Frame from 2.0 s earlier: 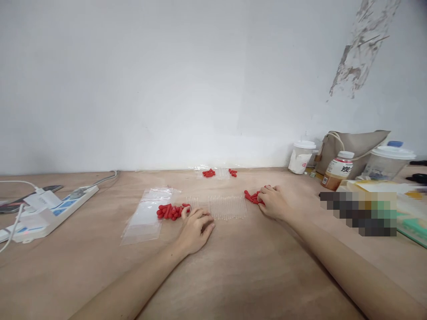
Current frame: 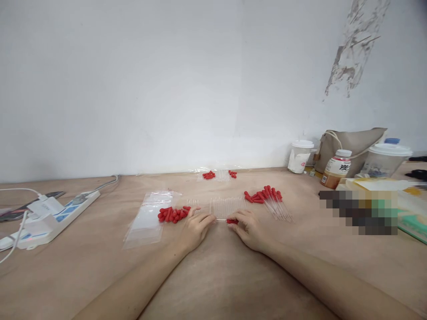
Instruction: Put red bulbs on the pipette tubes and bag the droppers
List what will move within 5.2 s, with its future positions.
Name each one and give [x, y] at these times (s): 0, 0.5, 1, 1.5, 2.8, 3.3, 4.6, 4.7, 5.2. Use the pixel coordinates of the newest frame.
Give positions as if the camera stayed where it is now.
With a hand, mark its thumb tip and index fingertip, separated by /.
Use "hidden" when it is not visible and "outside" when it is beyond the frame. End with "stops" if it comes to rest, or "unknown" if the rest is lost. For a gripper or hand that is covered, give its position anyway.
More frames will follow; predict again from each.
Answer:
red rubber bulb: [232, 220] [234, 221] [234, 226] [234, 221] [233, 224] [263, 175] hidden hidden hidden
clear pipette tube: [217, 220] [219, 223] [219, 226] [219, 223] [218, 225] [271, 195] hidden hidden hidden
left hand: [210, 221]/[216, 221] [212, 224]/[223, 224] [212, 226]/[222, 226] [216, 224]/[219, 224] [218, 226]/[219, 231] [220, 229]/[224, 223] [219, 230]/[223, 230] [219, 230]/[223, 230] [216, 226]/[218, 225]
right hand: [231, 224]/[227, 223] [232, 224]/[229, 225] [231, 228]/[230, 230] [231, 225]/[230, 224] [228, 226]/[225, 224] [259, 180]/[257, 175] [258, 199]/[258, 201] [258, 198]/[259, 201] [253, 196]/[255, 200]

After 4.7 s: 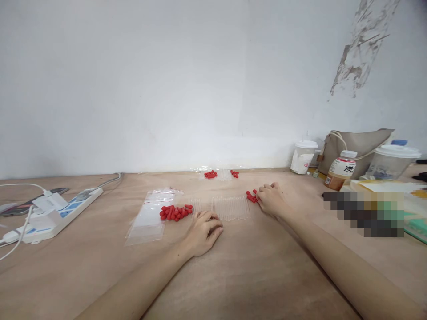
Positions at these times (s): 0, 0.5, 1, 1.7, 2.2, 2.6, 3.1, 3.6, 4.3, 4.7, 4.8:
red rubber bulb: hidden [259, 193] [233, 216] [237, 217] [233, 221] [234, 224] [234, 228] [234, 218] [267, 187] hidden hidden
clear pipette tube: hidden hidden hidden [219, 217] [220, 221] [221, 224] [222, 227] [222, 224] [277, 204] hidden hidden
left hand: [221, 229]/[225, 229] [218, 225]/[220, 224] [211, 201]/[206, 203] [213, 217]/[216, 218] [212, 221]/[221, 220] [217, 226]/[224, 224] [216, 227]/[225, 227] [221, 228]/[227, 223] [218, 224]/[222, 220] stops
right hand: [260, 198]/[261, 201] [255, 196]/[257, 200] [236, 215]/[235, 217] [235, 219]/[235, 218] [234, 224]/[228, 222] [233, 225]/[229, 224] [233, 229]/[230, 229] [230, 223]/[228, 218] [265, 186]/[266, 188] [255, 194]/[256, 196] [255, 196]/[255, 199]

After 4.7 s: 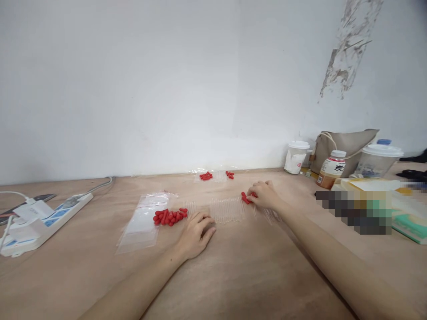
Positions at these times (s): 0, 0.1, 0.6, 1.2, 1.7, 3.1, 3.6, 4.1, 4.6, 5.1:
red rubber bulb: hidden hidden hidden [256, 187] [237, 213] [230, 226] [229, 228] [230, 229] [228, 231] [240, 200]
clear pipette tube: hidden hidden hidden hidden hidden [215, 226] [216, 228] [217, 230] [216, 232] [225, 211]
left hand: [214, 228]/[217, 225] [214, 228]/[217, 226] [214, 228]/[217, 229] [209, 224]/[210, 221] [212, 205]/[206, 209] [213, 227]/[216, 228] [211, 228]/[218, 229] [214, 230]/[220, 232] [217, 232]/[223, 232] [215, 227]/[219, 216]
right hand: [251, 195]/[252, 197] [250, 198]/[250, 200] [255, 199]/[253, 200] [254, 187]/[254, 188] [238, 214]/[236, 215] [229, 229]/[226, 229] [227, 230]/[224, 231] [228, 232]/[226, 233] [225, 235]/[222, 233] [235, 203]/[234, 196]

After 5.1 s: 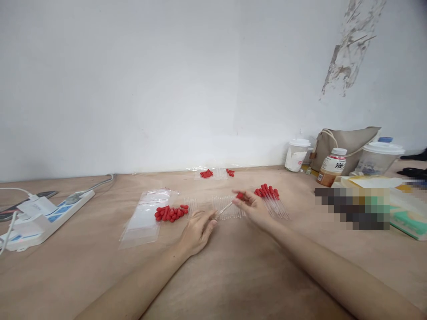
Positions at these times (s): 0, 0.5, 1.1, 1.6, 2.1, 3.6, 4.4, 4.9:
red rubber bulb: [240, 196] [257, 189] hidden hidden hidden hidden hidden hidden
clear pipette tube: [225, 208] [266, 206] hidden hidden hidden hidden hidden hidden
left hand: [215, 223]/[220, 213] [218, 224]/[221, 220] [218, 225]/[221, 224] [219, 225]/[221, 226] [218, 225]/[221, 225] [214, 223]/[214, 223] [213, 202]/[207, 204] [214, 201]/[211, 204]
right hand: [236, 199]/[234, 193] [255, 191]/[256, 188] [252, 195]/[249, 194] [252, 195]/[249, 195] [251, 191]/[250, 190] [260, 197]/[263, 203] [233, 211]/[231, 201] [233, 209]/[230, 208]

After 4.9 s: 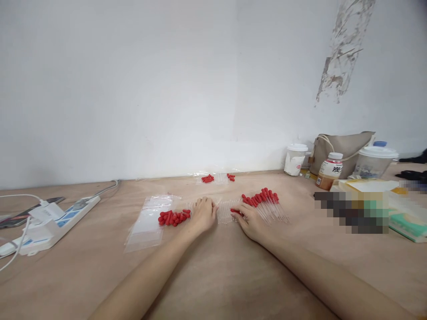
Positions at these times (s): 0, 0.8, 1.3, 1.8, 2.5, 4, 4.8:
red rubber bulb: [236, 211] [230, 222] [230, 225] [230, 228] [248, 185] hidden hidden
clear pipette tube: [217, 205] [216, 223] [217, 226] [217, 229] [241, 203] hidden hidden
left hand: [215, 205]/[213, 208] [209, 225]/[217, 224] [209, 228]/[220, 225] [211, 228]/[220, 229] [213, 225]/[216, 214] [217, 207]/[213, 212] [215, 205]/[213, 207]
right hand: [233, 213]/[231, 212] [229, 225]/[224, 225] [228, 227]/[225, 228] [226, 230]/[224, 231] [246, 190]/[244, 185] [247, 199]/[248, 202] [243, 209]/[241, 206]

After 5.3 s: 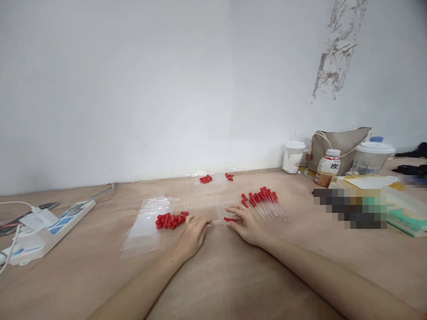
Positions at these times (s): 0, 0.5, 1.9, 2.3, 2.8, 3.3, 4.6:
red rubber bulb: [230, 220] [229, 224] [226, 229] [231, 208] [261, 190] hidden hidden
clear pipette tube: [212, 222] [214, 226] [214, 230] [218, 221] [270, 206] hidden hidden
left hand: [207, 225]/[212, 226] [209, 227]/[213, 229] [210, 230]/[214, 235] [216, 229]/[218, 224] [204, 221]/[203, 222] [204, 221]/[196, 215] [203, 222]/[205, 223]
right hand: [229, 224]/[225, 215] [227, 228]/[222, 226] [224, 232]/[221, 232] [226, 207]/[225, 202] [257, 190]/[259, 191] [244, 194]/[244, 197] [235, 221]/[230, 219]

